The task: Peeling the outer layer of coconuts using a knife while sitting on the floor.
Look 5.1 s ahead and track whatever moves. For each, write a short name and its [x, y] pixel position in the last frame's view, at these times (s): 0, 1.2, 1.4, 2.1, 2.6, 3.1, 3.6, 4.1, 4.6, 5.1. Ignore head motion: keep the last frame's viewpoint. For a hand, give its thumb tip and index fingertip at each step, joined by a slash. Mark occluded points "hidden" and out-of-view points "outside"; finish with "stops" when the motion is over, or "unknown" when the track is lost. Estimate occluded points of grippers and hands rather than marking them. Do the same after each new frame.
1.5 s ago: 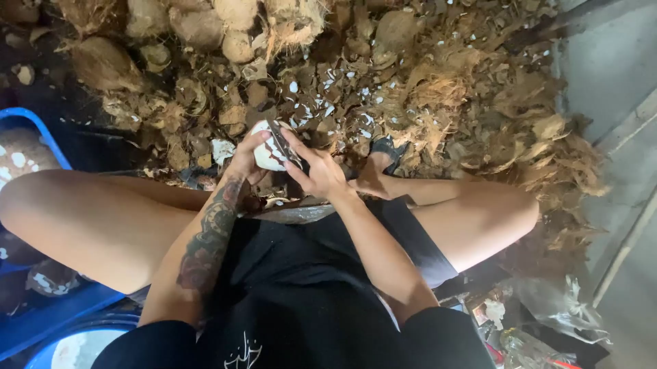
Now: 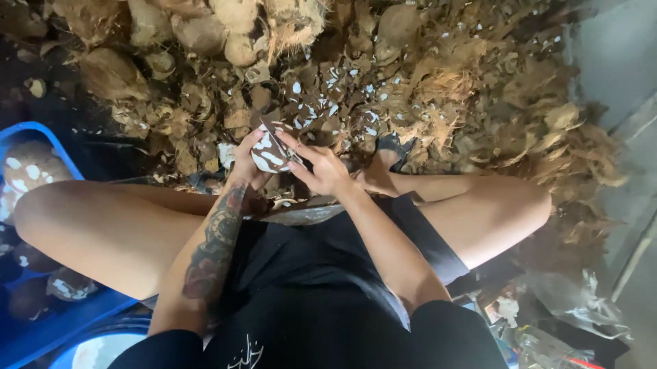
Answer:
partly peeled white coconut: [271, 150] [273, 147] [274, 145] [275, 148] [268, 148] [265, 147] [265, 144] [273, 151] [269, 150] [265, 165]
dark peeling knife: [284, 148] [306, 125] [339, 119] [290, 154] [285, 153] [283, 151] [329, 123] [317, 123] [286, 161] [306, 126]
left hand: [256, 132]/[274, 131] [258, 139]/[274, 119] [252, 157]/[276, 111] [275, 153]/[276, 120] [272, 149]/[270, 119] [270, 154]/[262, 118] [253, 137]/[259, 114] [267, 148]/[270, 117] [262, 143]/[271, 123] [251, 160]/[282, 132]
right hand: [292, 166]/[282, 137] [302, 128]/[301, 110] [342, 140]/[333, 131] [297, 174]/[291, 135] [289, 172]/[289, 127] [288, 173]/[277, 133] [316, 131]/[322, 108] [317, 130]/[320, 106] [294, 175]/[278, 143] [312, 122]/[310, 111]

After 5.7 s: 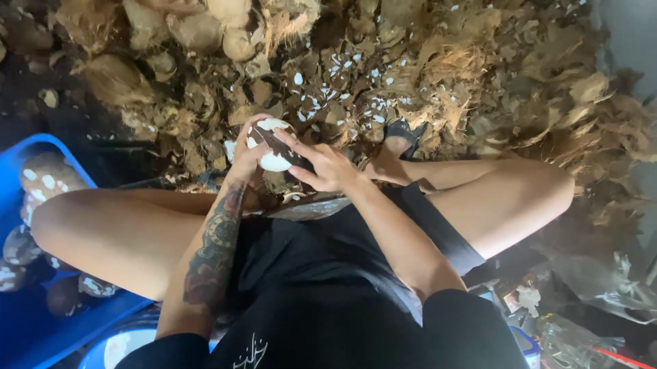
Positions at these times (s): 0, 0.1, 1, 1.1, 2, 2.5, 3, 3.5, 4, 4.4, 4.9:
partly peeled white coconut: [273, 145] [274, 146] [272, 150] [273, 154] [275, 153] [263, 148] [270, 164] [275, 154] [269, 163] [272, 154] [271, 150]
dark peeling knife: [286, 153] [289, 152] [285, 157] [295, 148] [290, 154] [301, 134] [299, 153] [281, 160] [348, 133] [290, 153] [328, 123]
left hand: [273, 148]/[268, 116] [276, 147]/[271, 116] [261, 146]/[273, 124] [265, 138]/[279, 126] [271, 151]/[274, 130] [260, 144]/[262, 120] [274, 169]/[279, 138] [285, 165]/[272, 132] [279, 189]/[269, 131] [282, 170]/[269, 128] [253, 152]/[275, 114]
right hand: [300, 169]/[286, 132] [299, 170]/[284, 133] [293, 175]/[280, 135] [297, 160]/[285, 124] [298, 170]/[284, 135] [303, 153]/[296, 119] [299, 165]/[295, 157] [281, 174]/[276, 137] [335, 135]/[341, 123] [297, 167]/[285, 147] [313, 126]/[315, 127]

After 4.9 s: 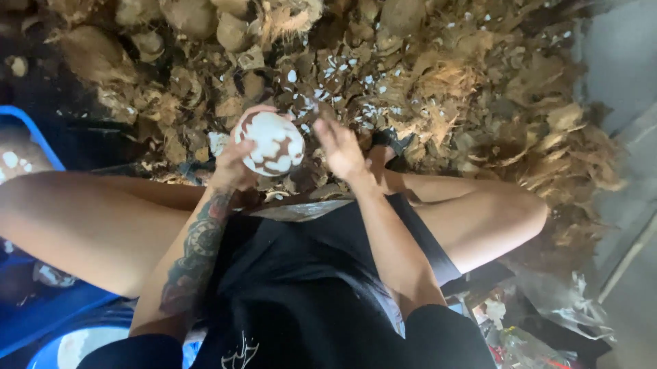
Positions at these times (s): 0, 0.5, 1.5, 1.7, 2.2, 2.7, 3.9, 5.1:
partly peeled white coconut: [269, 144] [268, 137] [255, 135] [262, 140] [263, 164] [270, 144] [282, 139] [285, 150]
dark peeling knife: [327, 121] [283, 148] [354, 105] [277, 146] [344, 108] [289, 139] [307, 145] [315, 118]
left hand: [252, 145]/[275, 107] [267, 134]/[259, 114] [240, 137]/[243, 114] [243, 126]/[262, 119] [250, 145]/[272, 128] [264, 144]/[273, 118] [273, 126]/[272, 113] [280, 153]/[293, 117]
right hand: [313, 123]/[313, 123] [288, 167]/[279, 130] [346, 107]/[344, 112] [285, 167]/[274, 133] [337, 118]/[338, 105] [291, 154]/[280, 120] [310, 163]/[304, 124] [306, 112]/[303, 126]

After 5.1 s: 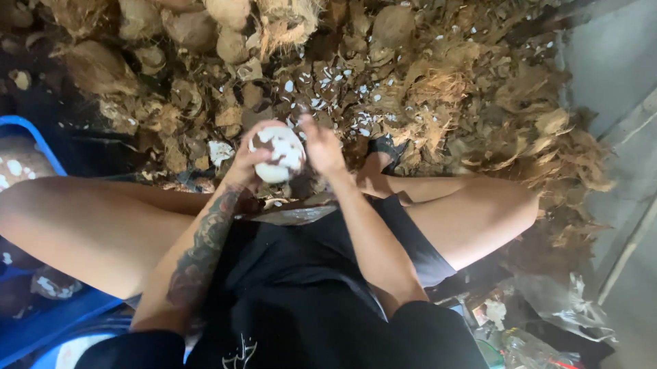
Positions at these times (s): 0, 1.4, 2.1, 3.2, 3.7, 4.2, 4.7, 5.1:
dark peeling knife: [306, 123] [286, 161] [296, 155] [292, 131] [292, 155] [315, 130] [320, 120] [283, 147]
left hand: [272, 156]/[285, 122] [282, 166]/[286, 129] [274, 141]/[283, 130] [270, 139]/[282, 133] [267, 125]/[280, 126] [275, 139]/[291, 126] [283, 156]/[297, 126] [264, 126]/[276, 127]
right hand: [297, 117]/[295, 131] [291, 173]/[281, 136] [292, 175]/[296, 133] [292, 148]/[295, 115] [295, 174]/[292, 136] [309, 140]/[307, 110] [317, 108]/[311, 119] [285, 166]/[280, 130]

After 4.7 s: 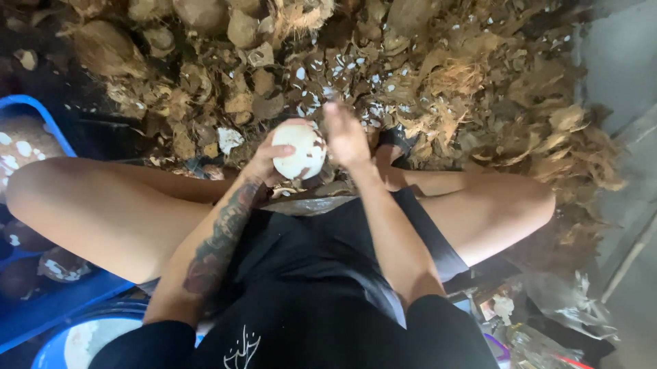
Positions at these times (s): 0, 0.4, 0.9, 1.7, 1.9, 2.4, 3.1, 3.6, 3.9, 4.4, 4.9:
partly peeled white coconut: [298, 151] [287, 134] [291, 144] [279, 123] [285, 126] [281, 123] [285, 128] [290, 125] [284, 115] [279, 129] [281, 128]
dark peeling knife: [333, 115] [295, 141] [351, 114] [282, 150] [307, 129] [302, 139] [320, 134] [362, 126] [355, 147] [326, 132] [321, 124]
left hand: [294, 150]/[309, 120] [276, 118]/[288, 119] [258, 114]/[304, 113] [259, 97]/[277, 99] [264, 98]/[284, 103] [272, 106]/[282, 96] [262, 109]/[284, 97] [250, 98]/[299, 96] [252, 92]/[286, 85] [264, 106]/[281, 105] [267, 107]/[288, 97]
right hand: [331, 103]/[324, 113] [296, 160]/[293, 124] [347, 97]/[344, 103] [292, 174]/[284, 134] [302, 141]/[298, 112] [303, 145]/[299, 110] [326, 121]/[318, 124] [384, 72]/[373, 101] [366, 117]/[364, 120] [322, 153]/[323, 145] [322, 147]/[323, 135]

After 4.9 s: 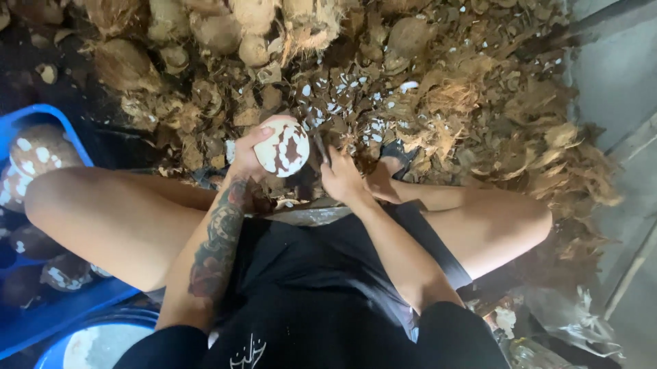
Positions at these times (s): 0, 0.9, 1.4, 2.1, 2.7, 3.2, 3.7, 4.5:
dark peeling knife: [319, 144] [295, 166] [297, 167] [307, 141] [293, 167] [295, 169] [303, 150] [297, 169]
left hand: [270, 126]/[289, 117] [266, 125]/[278, 127] [265, 118]/[287, 116] [272, 122]/[289, 120] [273, 121]/[284, 123] [273, 121]/[286, 123] [264, 122]/[281, 126] [270, 127]/[287, 130]
right hand: [320, 166]/[321, 154] [314, 182]/[308, 172] [314, 179]/[308, 164] [312, 165]/[310, 150] [313, 179]/[307, 167] [313, 179]/[312, 165] [316, 170]/[322, 155] [310, 181]/[309, 170]

